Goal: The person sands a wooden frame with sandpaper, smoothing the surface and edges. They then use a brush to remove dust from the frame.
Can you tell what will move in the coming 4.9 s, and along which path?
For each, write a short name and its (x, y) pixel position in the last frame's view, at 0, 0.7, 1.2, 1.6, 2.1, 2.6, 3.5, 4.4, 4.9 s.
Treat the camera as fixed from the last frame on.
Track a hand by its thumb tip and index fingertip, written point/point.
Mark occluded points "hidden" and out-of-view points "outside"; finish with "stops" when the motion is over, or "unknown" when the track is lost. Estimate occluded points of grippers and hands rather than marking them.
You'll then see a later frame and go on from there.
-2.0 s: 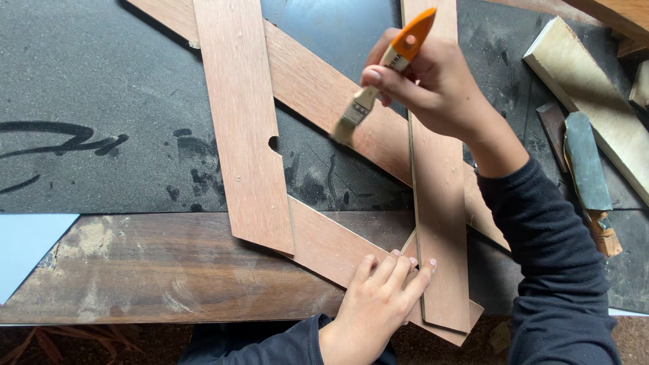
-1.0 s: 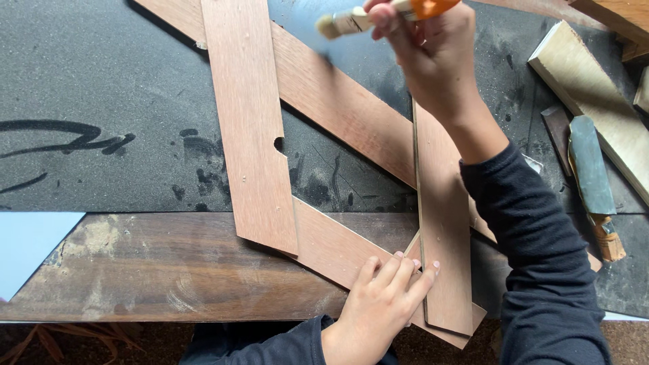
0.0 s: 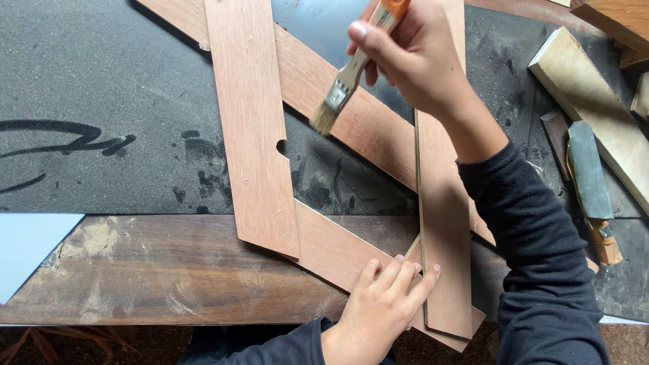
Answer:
orange-handled paintbrush: (357, 61) (349, 48) outside outside (312, 16) (317, 14) (343, 161) (261, 189) (259, 175)
left hand: (410, 300)/(434, 266) (410, 327)/(439, 276) (415, 311)/(434, 281) (406, 326)/(435, 280) (409, 327)/(437, 280) (410, 325)/(439, 278) (379, 333)/(380, 301) (346, 312)/(336, 278) (330, 297)/(309, 263)
right hand: (361, 31)/(360, 41) (342, 26)/(343, 42) outside outside outside/(309, 13) outside/(313, 9) (339, 162)/(335, 157) (261, 225)/(253, 211) (257, 200)/(246, 182)

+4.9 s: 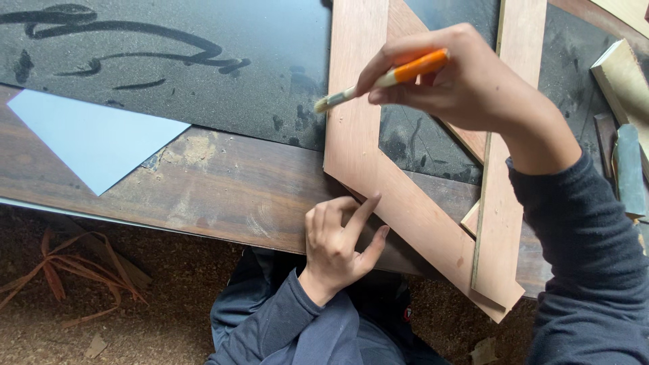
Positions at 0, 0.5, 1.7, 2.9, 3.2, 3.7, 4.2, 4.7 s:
orange-handled paintbrush: (381, 83) (397, 78) (381, 36) (393, 35) (393, 2) (388, 18) (422, 15) (420, 23)
right hand: (374, 105)/(363, 90) (396, 88)/(384, 85) (382, 43)/(371, 44) (395, 35)/(389, 34) outside/(404, 4) (392, 7)/(387, 19) outside/(430, 14) outside/(425, 20)

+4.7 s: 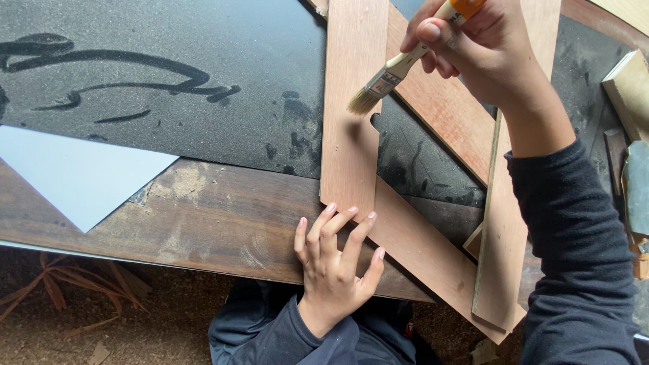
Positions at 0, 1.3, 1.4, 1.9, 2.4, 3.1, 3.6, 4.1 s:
orange-handled paintbrush: (416, 51) (433, 95) (433, 97) (433, 101) (415, 24) (420, 52) (446, 41) (421, 66)
right hand: (430, 28)/(421, 47) (433, 88)/(423, 98) (432, 87)/(421, 99) (425, 93)/(420, 100) (418, 28)/(403, 32) (412, 50)/(403, 54) (455, 30)/(432, 44) (423, 46)/(413, 56)

